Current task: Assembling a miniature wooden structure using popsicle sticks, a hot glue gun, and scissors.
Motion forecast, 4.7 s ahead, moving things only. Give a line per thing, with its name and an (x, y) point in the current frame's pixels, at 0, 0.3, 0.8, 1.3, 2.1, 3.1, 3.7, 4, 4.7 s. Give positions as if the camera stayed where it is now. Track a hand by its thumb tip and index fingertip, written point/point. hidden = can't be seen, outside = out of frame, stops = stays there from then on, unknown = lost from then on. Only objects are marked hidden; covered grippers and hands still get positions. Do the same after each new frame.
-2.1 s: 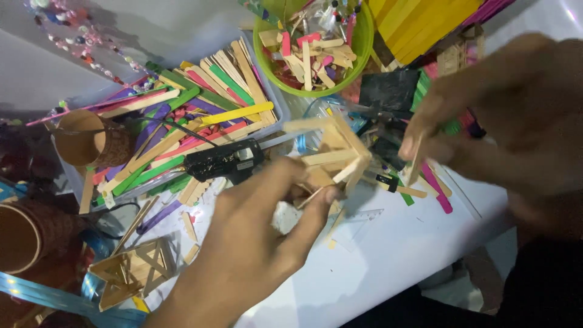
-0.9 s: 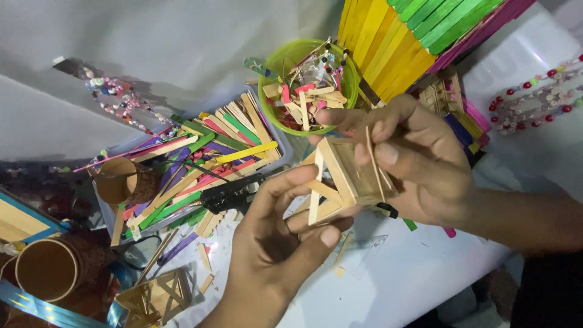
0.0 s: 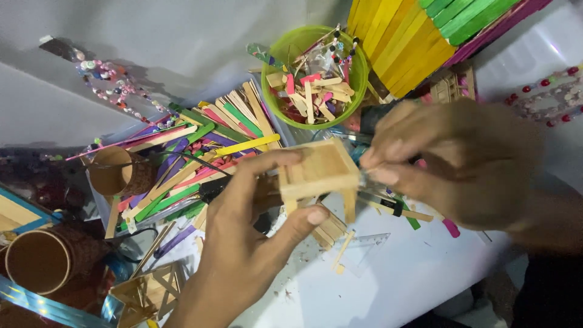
miniature popsicle-stick table: (318, 173) (328, 166) (326, 165) (321, 165) (301, 156) (329, 168) stops
short plain wooden stick: (364, 189) (356, 195) (321, 201) (328, 199) (319, 190) (329, 201) stops
left hand: (319, 210)/(297, 162) (312, 204)/(299, 166) (334, 223)/(300, 169) (327, 219)/(295, 172) (286, 203)/(269, 171) (312, 211)/(305, 180) (316, 209)/(298, 182) stops
right hand: (377, 170)/(386, 147) (357, 203)/(365, 200) (344, 213)/(333, 206) (338, 209)/(334, 208) (346, 196)/(355, 184) (347, 216)/(351, 195) (342, 220)/(338, 194) stops

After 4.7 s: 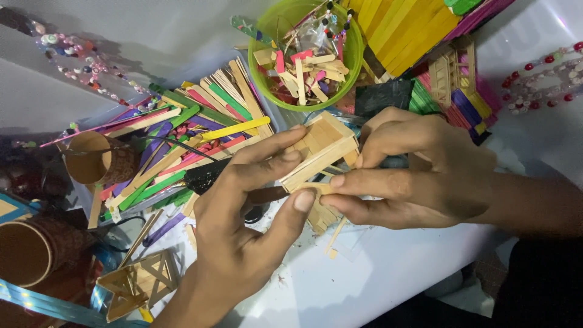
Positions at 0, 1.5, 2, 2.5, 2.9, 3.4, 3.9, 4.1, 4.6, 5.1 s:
miniature popsicle-stick table: (320, 153) (194, 257) (243, 252) (279, 247) (303, 244) (282, 249) (264, 252) stops
plain popsicle stick: hidden hidden hidden hidden (232, 84) (307, 226) (279, 226) (281, 234) (262, 212) (227, 203)
black-handled scissors: (351, 119) (351, 119) (351, 119) (351, 119) (351, 119) (351, 119) (388, 131) (388, 130) (413, 189) (271, 211)
left hand: (308, 196)/(291, 167) outside/(171, 282) unknown
right hand: (333, 205)/(332, 181) (298, 88)/(315, 55) (234, 73)/(230, 79) (204, 81)/(196, 81) (229, 30)/(234, 22) (331, 206)/(334, 190) (430, 140)/(402, 129) (427, 140)/(401, 125) (437, 218)/(403, 155) (306, 276)/(264, 187)

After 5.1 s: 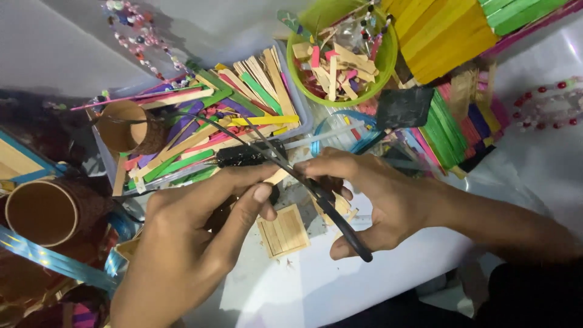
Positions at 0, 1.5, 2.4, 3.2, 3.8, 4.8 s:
plain popsicle stick: (276, 178) (291, 177) (291, 176) (290, 178) (296, 183) (302, 180)
black-handled scissors: (314, 190) (319, 184) (317, 183) (313, 179) (318, 185) (340, 146)
left hand: (263, 194)/(279, 169) (283, 200)/(284, 173) (284, 199)/(285, 177) (281, 199)/(283, 174) (286, 203)/(291, 178) (289, 200)/(301, 166)
right hand: (333, 254)/(303, 168) (347, 253)/(319, 170) (343, 253)/(320, 173) (339, 250)/(319, 171) (343, 253)/(317, 166) (366, 192)/(357, 150)

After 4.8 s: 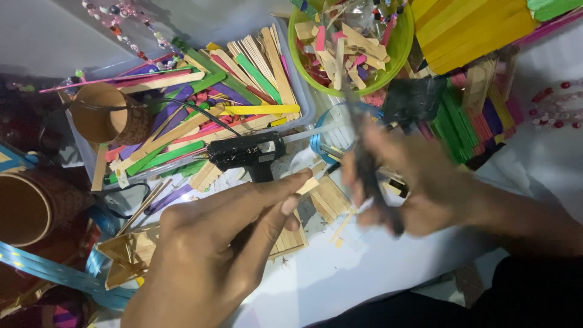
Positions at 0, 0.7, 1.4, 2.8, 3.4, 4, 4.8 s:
plain popsicle stick: (306, 186) (282, 197) (299, 202) hidden hidden hidden hidden
black-handled scissors: (363, 159) (396, 166) (408, 141) stops
black sandpaper square: (412, 100) (412, 100) (417, 115) (308, 187) (307, 196) (327, 184) (337, 184)
left hand: (291, 209)/(306, 170) (285, 212)/(289, 177) (291, 225)/(299, 197) (287, 193)/(288, 191) (291, 196)/(292, 190) (292, 195)/(294, 194) (289, 197)/(294, 184)
right hand: (373, 196)/(368, 152) (419, 181)/(414, 177) (399, 127)/(389, 98) (333, 189)/(298, 164) (334, 199)/(300, 169) (343, 201)/(303, 170) (342, 202)/(319, 164)

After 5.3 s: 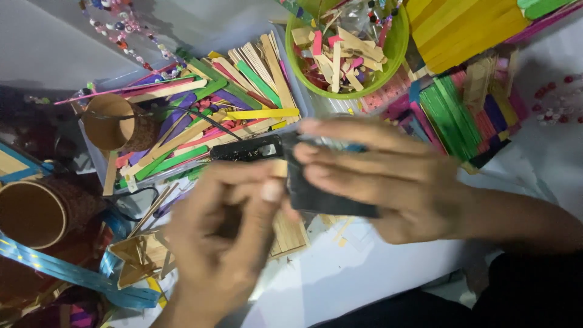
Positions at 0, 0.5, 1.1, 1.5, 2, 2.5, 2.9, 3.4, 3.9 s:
plain popsicle stick: (279, 169) hidden hidden hidden hidden (299, 171) (300, 183) (302, 200) (329, 185)
black sandpaper square: (326, 182) (324, 184) (318, 182) (314, 177) (320, 177) (349, 160) (313, 181) (343, 157) (331, 174)
left hand: (281, 196)/(285, 177) (290, 201)/(295, 189) (292, 196)/(294, 183) (290, 190)/(293, 176) (288, 191)/(289, 178) (292, 192)/(296, 179) (294, 191)/(298, 179) (280, 190)/(268, 172) (326, 207)/(311, 170)
right hand: (343, 195)/(319, 169) (336, 201)/(305, 179) (335, 195)/(304, 172) (334, 195)/(307, 166) (331, 193)/(303, 168) (359, 166)/(341, 141) (331, 191)/(308, 170) (351, 174)/(334, 158) (349, 193)/(342, 187)

